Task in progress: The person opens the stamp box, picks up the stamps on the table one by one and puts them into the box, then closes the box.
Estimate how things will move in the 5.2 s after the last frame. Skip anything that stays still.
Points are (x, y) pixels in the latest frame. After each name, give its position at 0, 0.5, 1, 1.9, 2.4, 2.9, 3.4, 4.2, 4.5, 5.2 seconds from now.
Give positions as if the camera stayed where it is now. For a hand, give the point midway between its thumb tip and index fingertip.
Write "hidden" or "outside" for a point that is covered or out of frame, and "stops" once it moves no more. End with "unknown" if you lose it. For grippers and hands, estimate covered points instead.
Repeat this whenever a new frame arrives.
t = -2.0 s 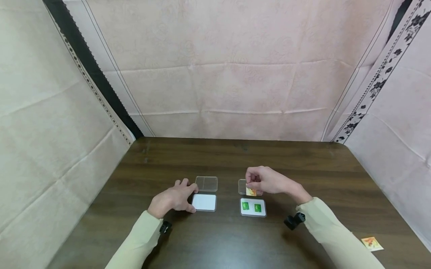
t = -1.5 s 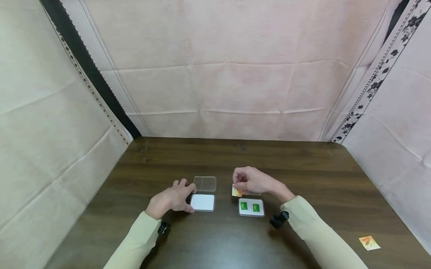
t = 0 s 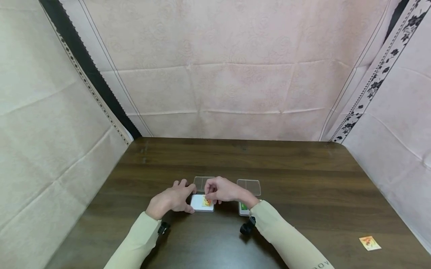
right hand: (205, 198) (206, 197) (205, 198) (212, 191) (222, 194) (238, 193) (250, 194) (268, 196) (277, 198) (293, 204)

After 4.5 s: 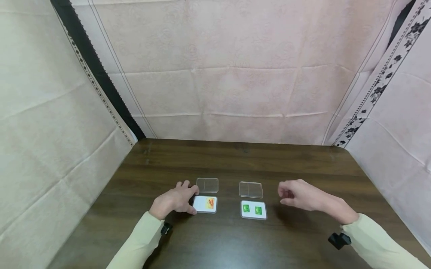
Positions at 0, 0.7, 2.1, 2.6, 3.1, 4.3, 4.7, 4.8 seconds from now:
right hand: (280, 200) (296, 207) (344, 225) unknown

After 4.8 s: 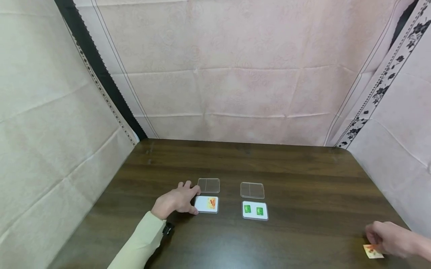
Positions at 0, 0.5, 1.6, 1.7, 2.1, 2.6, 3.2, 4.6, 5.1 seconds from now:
yellow and orange stamp: (372, 249) (369, 247) (348, 221) (344, 217) (334, 213) (319, 209) (305, 205) (273, 202) (260, 199)

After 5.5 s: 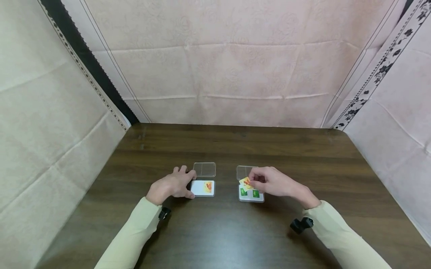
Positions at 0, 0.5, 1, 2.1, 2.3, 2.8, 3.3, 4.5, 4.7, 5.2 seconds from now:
yellow and orange stamp: (247, 184) (234, 184) (223, 186) (210, 181) (208, 182) (202, 184) (199, 186) stops
right hand: (249, 185) (236, 185) (226, 188) (212, 183) (210, 185) (203, 187) (200, 189) stops

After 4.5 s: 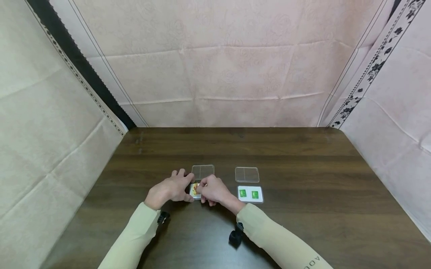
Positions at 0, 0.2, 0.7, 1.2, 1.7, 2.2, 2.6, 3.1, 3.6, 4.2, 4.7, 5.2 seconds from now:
left hand: (192, 191) (192, 191) (192, 191) (192, 191) (193, 182) (197, 174) (196, 172) (197, 170) (198, 171) stops
right hand: (196, 193) (196, 193) (198, 191) (202, 186) (205, 181) (206, 178) (209, 173) (210, 169) (207, 171) (204, 174) stops

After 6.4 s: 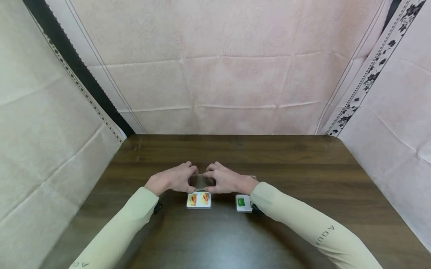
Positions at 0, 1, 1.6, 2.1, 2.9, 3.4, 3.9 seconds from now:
clear plastic box lid: (201, 182) (200, 190) (199, 197) stops
left hand: (196, 183) (194, 192) (193, 197) (194, 199) (194, 200) (194, 199) (203, 192)
right hand: (202, 183) (201, 193) (200, 198) (200, 200) (200, 202) (203, 198) (213, 189)

